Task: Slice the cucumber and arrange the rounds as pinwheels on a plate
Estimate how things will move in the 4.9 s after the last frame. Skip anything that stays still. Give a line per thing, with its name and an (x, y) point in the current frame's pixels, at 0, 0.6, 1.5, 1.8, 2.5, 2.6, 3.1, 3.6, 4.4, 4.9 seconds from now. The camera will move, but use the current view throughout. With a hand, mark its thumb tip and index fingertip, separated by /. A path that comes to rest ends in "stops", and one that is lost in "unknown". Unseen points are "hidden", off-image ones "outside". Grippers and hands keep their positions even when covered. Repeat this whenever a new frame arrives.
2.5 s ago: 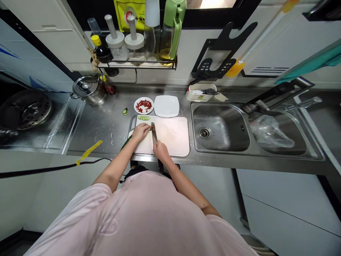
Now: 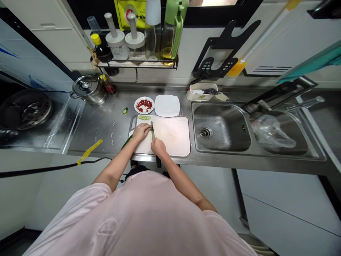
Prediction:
kitchen knife with black handle: (153, 135) (153, 135) (153, 136) (153, 134) (153, 135) (153, 135) (156, 142) (167, 139) (168, 142) (174, 141)
thin cucumber round: hidden hidden hidden hidden hidden hidden (154, 129) (161, 129) (158, 132) (146, 117)
left hand: (150, 129)/(152, 127) (150, 129)/(152, 127) (150, 129)/(152, 127) (150, 129)/(152, 127) (150, 129)/(152, 128) (150, 129)/(152, 128) (150, 129)/(152, 126) (147, 127)/(148, 124) (157, 131)/(158, 129) (147, 120)/(148, 117)
right hand: (154, 142)/(154, 142) (154, 142)/(153, 142) (154, 144)/(154, 144) (154, 141)/(153, 141) (154, 142)/(153, 142) (154, 142)/(154, 142) (158, 148)/(157, 149) (170, 147)/(172, 140) (171, 147)/(173, 138) (177, 149)/(179, 140)

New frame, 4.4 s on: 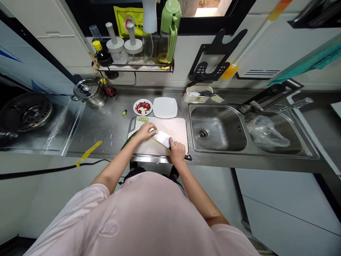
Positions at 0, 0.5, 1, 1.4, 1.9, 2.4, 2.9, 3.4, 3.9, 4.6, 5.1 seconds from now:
kitchen knife with black handle: (167, 142) (172, 142) (171, 142) (172, 140) (166, 136) (159, 135) (154, 133) (154, 133) (154, 138) (153, 136) (152, 134)
thin cucumber round: (156, 132) (145, 118) stops
left hand: (156, 131)/(156, 130) (146, 121)/(147, 119) (146, 120)/(148, 118) (144, 120)/(145, 118) (145, 128)/(145, 127) (148, 129)/(150, 128) stops
right hand: (169, 148)/(171, 138) (175, 149)/(177, 141) (175, 149)/(177, 141) (175, 148)/(177, 141) (169, 144)/(168, 140) (159, 139)/(159, 140) (156, 139)/(155, 139) (155, 140)/(155, 140) (156, 145)/(155, 146) (154, 143)/(154, 143) (154, 142)/(153, 142)

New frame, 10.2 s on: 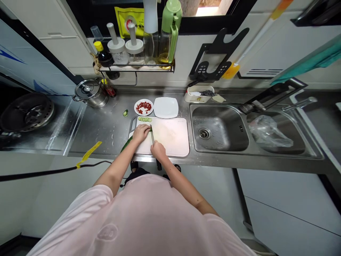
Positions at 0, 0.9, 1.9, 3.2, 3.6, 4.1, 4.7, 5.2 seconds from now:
kitchen knife with black handle: (153, 138) (156, 142) (167, 139) (169, 142) (170, 141) (170, 141) (164, 135) (156, 135)
thin cucumber round: hidden (152, 130) (157, 130) (149, 118) stops
left hand: (149, 129)/(151, 128) (149, 129)/(151, 129) (153, 130)/(153, 125) (150, 120)/(151, 117) (151, 122)/(151, 120) (150, 121)/(151, 120) (148, 128)/(149, 127) (150, 130)/(151, 129)
right hand: (154, 145)/(154, 145) (159, 149)/(157, 151) (172, 145)/(173, 136) (175, 148)/(176, 140) (175, 148)/(176, 140) (176, 148)/(177, 140) (167, 142)/(165, 142) (158, 141)/(157, 142)

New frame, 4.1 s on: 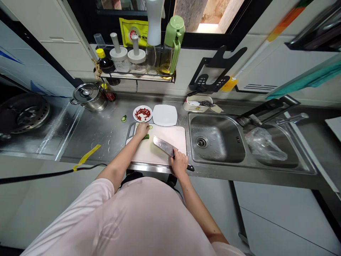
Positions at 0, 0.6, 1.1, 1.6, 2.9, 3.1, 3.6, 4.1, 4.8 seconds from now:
kitchen knife with black handle: (168, 149) (162, 144) (153, 143) (152, 144) (152, 144) (151, 143) stops
left hand: (148, 128)/(149, 127) (146, 135)/(147, 134) (147, 137)/(149, 136) stops
right hand: (173, 157)/(174, 149) (164, 151)/(162, 151) (155, 150)/(154, 150) (154, 150)/(153, 151) (154, 152)/(153, 153) (153, 150)/(152, 149) (153, 152)/(152, 153) (152, 149)/(151, 148) (152, 149)/(151, 149)

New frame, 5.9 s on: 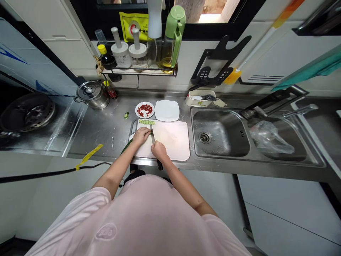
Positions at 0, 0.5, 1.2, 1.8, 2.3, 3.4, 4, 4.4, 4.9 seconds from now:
kitchen knife with black handle: (153, 139) (154, 141) (154, 140) (154, 145) (154, 141) (167, 146) (168, 145) stops
thin cucumber round: hidden hidden hidden (154, 133) (154, 133) (153, 132) (154, 126) (154, 122) (155, 122)
left hand: (150, 133)/(152, 132) (150, 133)/(152, 132) (150, 132)/(152, 132) (150, 132)/(152, 132) (150, 132)/(152, 132) (154, 134)/(154, 133) (155, 128)/(155, 128) (153, 123)/(156, 120) (154, 122)/(156, 120)
right hand: (154, 145)/(154, 145) (155, 147)/(155, 148) (155, 147)/(155, 147) (155, 152)/(155, 152) (155, 148)/(155, 149) (168, 154)/(166, 155) (171, 153)/(168, 154) stops

